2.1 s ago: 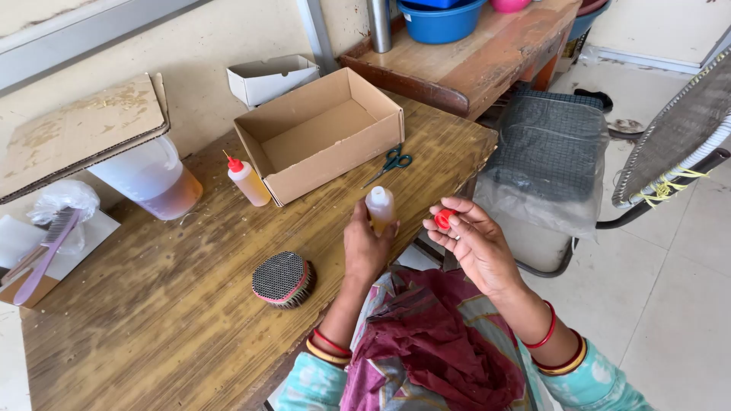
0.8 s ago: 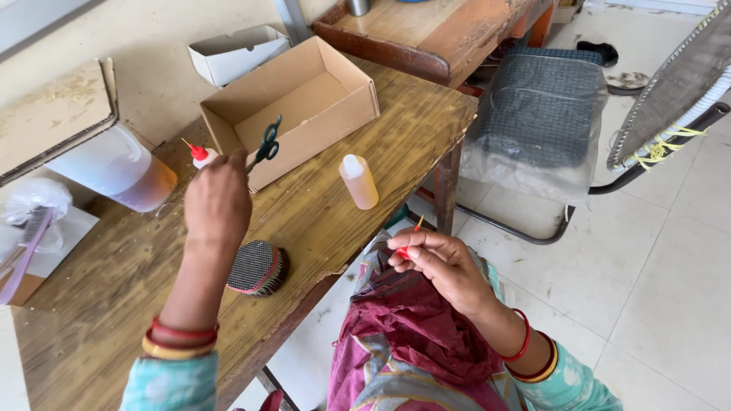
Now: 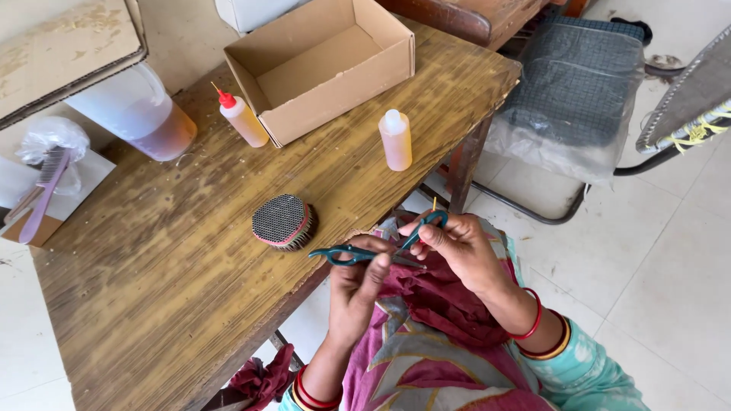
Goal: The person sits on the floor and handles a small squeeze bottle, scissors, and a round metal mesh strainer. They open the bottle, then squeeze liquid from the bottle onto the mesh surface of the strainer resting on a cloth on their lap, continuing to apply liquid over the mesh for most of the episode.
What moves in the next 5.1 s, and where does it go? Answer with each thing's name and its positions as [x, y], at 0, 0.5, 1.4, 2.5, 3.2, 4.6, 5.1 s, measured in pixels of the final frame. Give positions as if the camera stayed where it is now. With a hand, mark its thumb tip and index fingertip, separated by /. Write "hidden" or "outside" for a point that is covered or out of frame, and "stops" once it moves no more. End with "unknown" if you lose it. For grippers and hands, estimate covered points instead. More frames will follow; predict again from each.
red nozzle cap: [419, 241] [427, 230] [431, 245] [436, 246] [429, 242] [417, 237] [421, 241]
teal-handled scissors: [386, 253] [376, 263] [395, 271] [386, 266] [387, 243] [389, 273] [375, 242]
left hand: [386, 259]/[384, 249] [398, 253]/[402, 244] [423, 256]/[418, 246] [406, 247]/[417, 256] [406, 239]/[426, 257] [407, 257]/[403, 245] [401, 241]/[414, 256]
right hand: [425, 231]/[408, 233] [436, 224]/[413, 197] [436, 231]/[417, 241] [446, 217]/[431, 240] [447, 221]/[427, 238] [431, 246]/[419, 230] [432, 245]/[422, 235]

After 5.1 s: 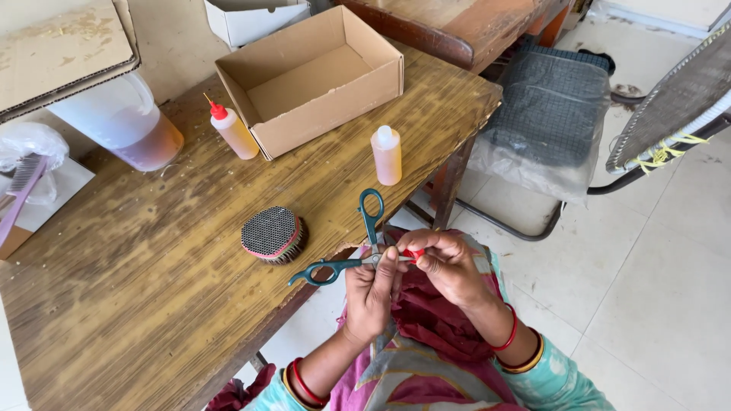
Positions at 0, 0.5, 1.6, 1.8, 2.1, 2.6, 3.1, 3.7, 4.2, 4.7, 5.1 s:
red nozzle cap: [413, 255] [418, 240] [412, 256] [412, 255] [413, 246] [420, 254] [429, 248] [437, 250] [432, 254] [428, 246] [427, 249]
teal-handled scissors: [368, 256] [361, 245] [370, 263] [368, 254] [349, 248] [362, 271] [346, 280] [386, 283] [401, 288] [397, 282] [391, 273]
left hand: [393, 255]/[406, 270] [373, 244]/[398, 257] [396, 266]/[401, 272] [387, 254]/[406, 272] [364, 245]/[387, 261] [384, 266]/[392, 270] [367, 273]/[378, 279] [414, 272]/[417, 267] [425, 267]/[420, 258] [426, 263]/[422, 263] [414, 256]/[422, 260]
right hand: [424, 259]/[415, 248] [435, 242]/[418, 228] [421, 254]/[403, 255] [422, 255]/[404, 251] [426, 249]/[413, 240] [406, 262]/[403, 260] [437, 244]/[411, 230] [451, 227]/[434, 243] [441, 242]/[427, 234] stops

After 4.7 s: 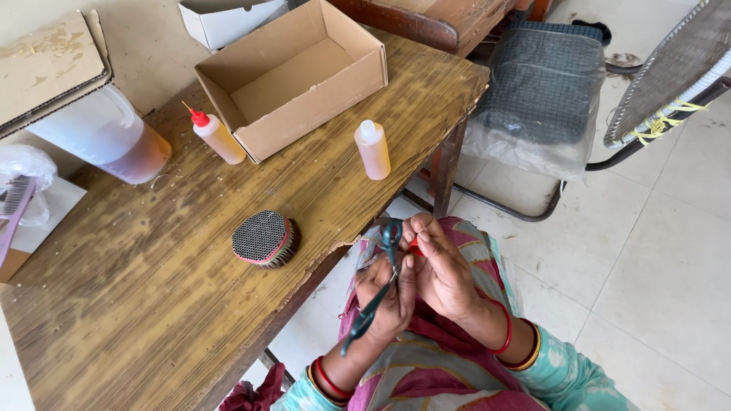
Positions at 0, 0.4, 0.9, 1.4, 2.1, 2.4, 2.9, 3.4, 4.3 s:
red nozzle cap: [416, 243] [414, 246] [416, 246] [419, 246] [452, 231] [418, 242] [421, 249] [423, 253] [428, 233]
teal-handled scissors: [386, 281] [380, 272] [398, 290] [376, 250] [314, 291] [361, 278] [397, 278] [384, 279] [329, 221]
left hand: [413, 261]/[410, 261] [401, 255]/[411, 257] [415, 266]/[407, 264] [386, 246]/[408, 268] [346, 274]/[361, 275] [384, 261]/[388, 263] [410, 268]/[412, 246] [414, 263]/[410, 272] [338, 229]/[320, 235]
right hand: [426, 237]/[415, 230] [426, 239]/[416, 234] [429, 244]/[418, 234] [432, 234]/[414, 229] [439, 222]/[430, 233] [428, 225]/[393, 217] [430, 227]/[409, 251] [429, 229]/[420, 253] [440, 215]/[428, 231]

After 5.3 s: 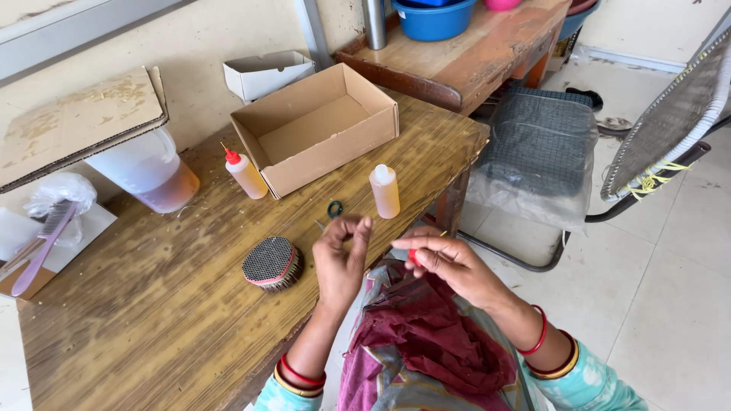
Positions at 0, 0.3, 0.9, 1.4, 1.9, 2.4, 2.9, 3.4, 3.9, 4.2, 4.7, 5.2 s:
translucent squeeze bottle of amber liquid: [385, 192] [381, 186] [392, 258] [378, 261] [380, 261] [375, 264] [375, 266] [376, 290] [383, 317] [382, 301] [378, 300] [386, 310]
red nozzle cap: [415, 256] [400, 170] [388, 215] [379, 232] [378, 234] [381, 237] [372, 241] [371, 251] [384, 268] [383, 251] [381, 255] [392, 267]
left hand: [378, 232]/[371, 226] [397, 199]/[348, 164] [402, 264]/[408, 250] [403, 270]/[395, 251] [401, 275]/[394, 255] [398, 278]/[396, 260] [397, 283]/[393, 266] [401, 301]/[402, 280] [398, 326]/[405, 311] [399, 309]/[401, 297] [398, 310]/[399, 299] [404, 321]/[407, 308]
right hand: [419, 254]/[399, 243] [398, 182]/[392, 148] [394, 228]/[355, 170] [381, 248]/[376, 231] [381, 250]/[375, 235] [373, 264]/[371, 240] [371, 264]/[361, 246] [378, 275]/[363, 254] [393, 283]/[374, 274] [384, 275]/[365, 255] [391, 269]/[372, 254] [404, 274]/[388, 265]

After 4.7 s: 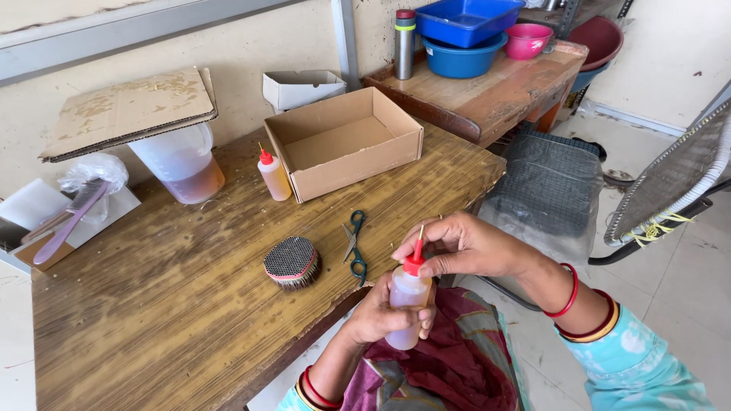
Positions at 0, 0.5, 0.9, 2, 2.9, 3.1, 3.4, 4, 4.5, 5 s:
translucent squeeze bottle of amber liquid: [407, 306] [413, 317] [411, 297] [401, 273] [414, 277] [424, 295] [419, 283] [398, 238] [392, 246] [393, 255]
red nozzle cap: [413, 263] [423, 274] [412, 257] [404, 250] [414, 241] [430, 255] [426, 247] [403, 221] [387, 219] [393, 228]
left hand: [425, 317]/[426, 308] [431, 328]/[433, 317] [427, 306]/[427, 289] [423, 277]/[412, 253] [432, 283]/[431, 272] [442, 303]/[445, 292] [442, 290]/[441, 276] [418, 245]/[403, 225] [413, 250]/[405, 233] [416, 258]/[409, 239]
right hand: [424, 276]/[405, 261] [436, 282]/[419, 273] [420, 281]/[401, 257] [402, 266]/[393, 249] [456, 226]/[449, 236] [438, 262]/[418, 257] [431, 257]/[418, 247] [421, 245]/[414, 232] [423, 241]/[430, 236] [420, 247]/[409, 236]

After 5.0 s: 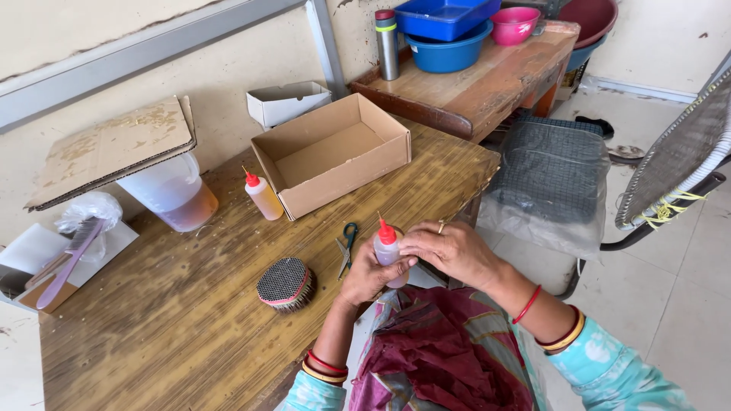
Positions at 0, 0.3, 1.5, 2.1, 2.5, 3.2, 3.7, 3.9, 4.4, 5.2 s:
translucent squeeze bottle of amber liquid: [391, 259] [392, 264] [373, 226] stops
red nozzle cap: [386, 233] [393, 238] [366, 204] stops
left hand: [412, 262]/[403, 242] [416, 272]/[411, 248] [421, 320]/[419, 310] [380, 321]/[397, 331] [471, 389]/[445, 322] [468, 355]/[470, 376] [483, 379]/[486, 378] [464, 341]/[483, 372] [460, 362]/[462, 347] [359, 309]/[429, 290]
right hand: [413, 252]/[400, 242] [410, 260]/[408, 250] [483, 299]/[420, 318] [480, 304]/[420, 306] [505, 300]/[433, 279] [480, 383]/outside [501, 381]/outside [480, 353]/outside [480, 336]/outside [500, 325]/[466, 323]

